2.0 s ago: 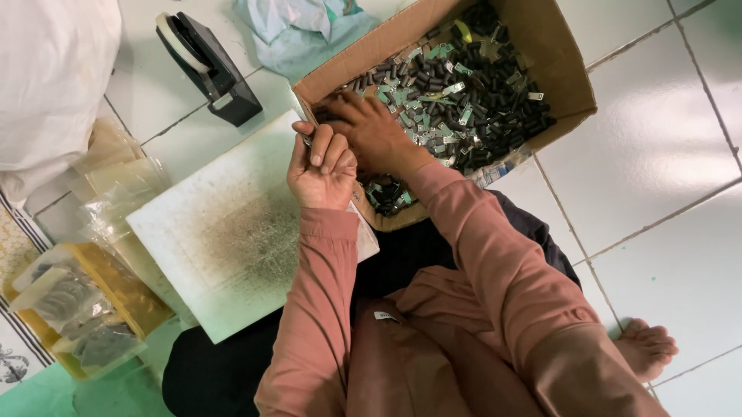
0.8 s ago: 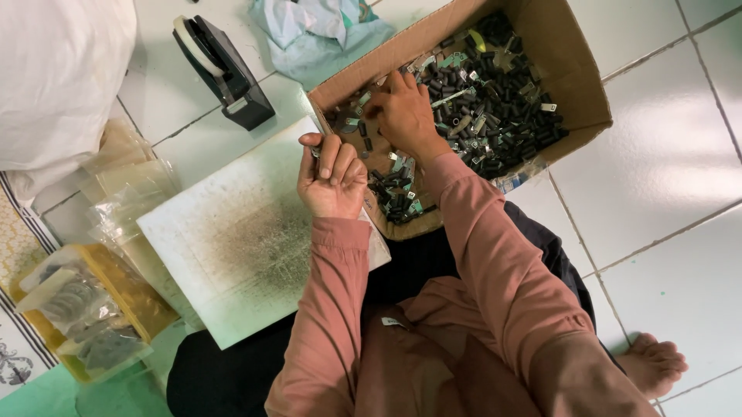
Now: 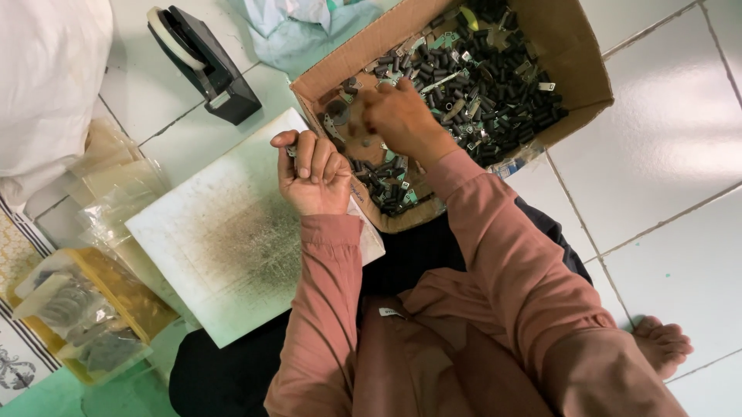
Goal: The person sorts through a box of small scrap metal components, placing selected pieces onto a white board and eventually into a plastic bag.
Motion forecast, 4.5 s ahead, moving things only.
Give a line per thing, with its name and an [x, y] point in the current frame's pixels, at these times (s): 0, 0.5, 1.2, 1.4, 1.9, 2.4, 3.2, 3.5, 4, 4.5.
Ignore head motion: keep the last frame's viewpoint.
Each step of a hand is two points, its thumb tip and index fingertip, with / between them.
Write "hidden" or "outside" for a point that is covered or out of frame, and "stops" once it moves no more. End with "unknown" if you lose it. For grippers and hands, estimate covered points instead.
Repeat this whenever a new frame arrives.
bunch of flat metal plates: [291, 151] [296, 147] [347, 129] [351, 130] [350, 130] [354, 132] [346, 129] stops
flat greenish metal plate: hidden hidden [395, 85] [366, 95] [337, 117] [335, 118] [329, 118] stops
pile of black and silver scrap parts: [458, 98] [456, 103] [457, 114] [457, 114] [460, 104] [454, 111] [460, 104] [463, 104] [458, 105] [452, 98]
left hand: [282, 146]/[274, 142] [288, 140]/[283, 140] [330, 123]/[337, 91] [328, 121]/[342, 94] [347, 126]/[340, 92] [334, 120]/[341, 90] [342, 126]/[328, 89] [341, 128]/[328, 92] stops
right hand: [376, 124]/[376, 128] [338, 127]/[332, 126] [410, 80]/[411, 80] [379, 97]/[381, 91] [410, 151]/[410, 144] [384, 110]/[388, 95] [415, 171]/[392, 175] [398, 174]/[370, 146] [459, 126]/[482, 54] [378, 136]/[374, 98]

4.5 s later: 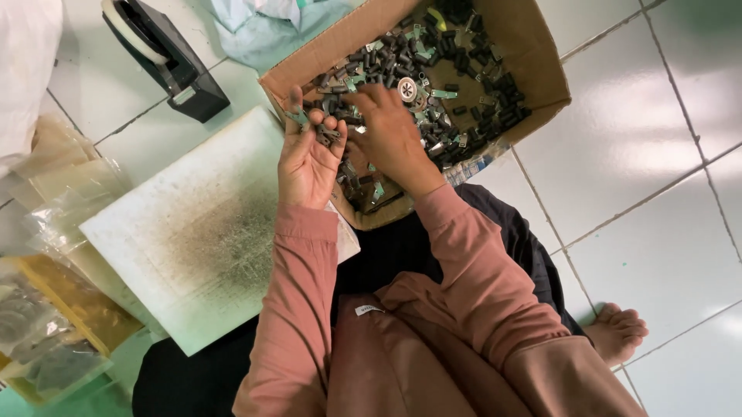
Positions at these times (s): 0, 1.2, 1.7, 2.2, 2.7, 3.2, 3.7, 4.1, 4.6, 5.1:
pile of black and silver scrap parts: [420, 98] [409, 105] [403, 102] [404, 104] [403, 104] [403, 105] [401, 106] [404, 104] stops
right hand: [350, 135]/[345, 97] [431, 48]/[449, 6] [443, 141]/[430, 148] [366, 111]/[365, 50] [404, 149]/[393, 135] [420, 133]/[418, 105] [436, 95]/[415, 66] [451, 90]/[444, 77] [390, 112]/[376, 88] [371, 135]/[366, 104]

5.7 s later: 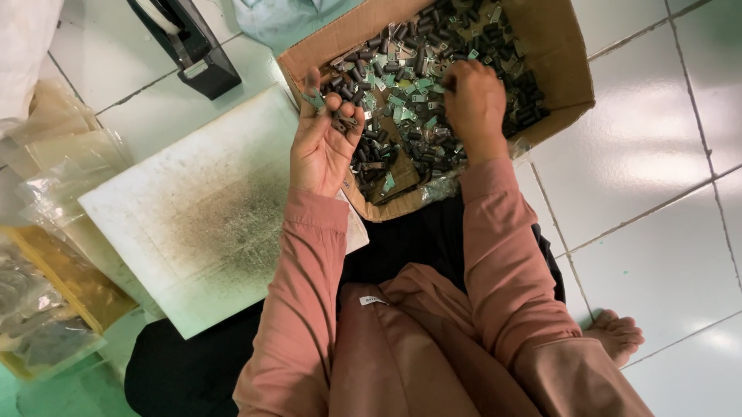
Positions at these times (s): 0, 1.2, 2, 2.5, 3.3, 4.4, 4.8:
flat greenish metal plate: [314, 101] [313, 100] [315, 98] [316, 98] [316, 96] [323, 98] [319, 116]
few small silver metal pieces: hidden hidden hidden [441, 67] [429, 105] [419, 85] [413, 88]
left hand: [330, 113]/[315, 72] [328, 111]/[315, 71] [329, 110]/[317, 70] [332, 108]/[320, 70] [330, 106]/[318, 67] [331, 105]/[330, 71] [339, 124]/[329, 88]
right hand: [449, 90]/[447, 84] [447, 107]/[437, 98] [432, 117]/[413, 113] [445, 70]/[441, 62] [417, 118]/[420, 108] [451, 55]/[419, 60] [427, 71]/[415, 60]

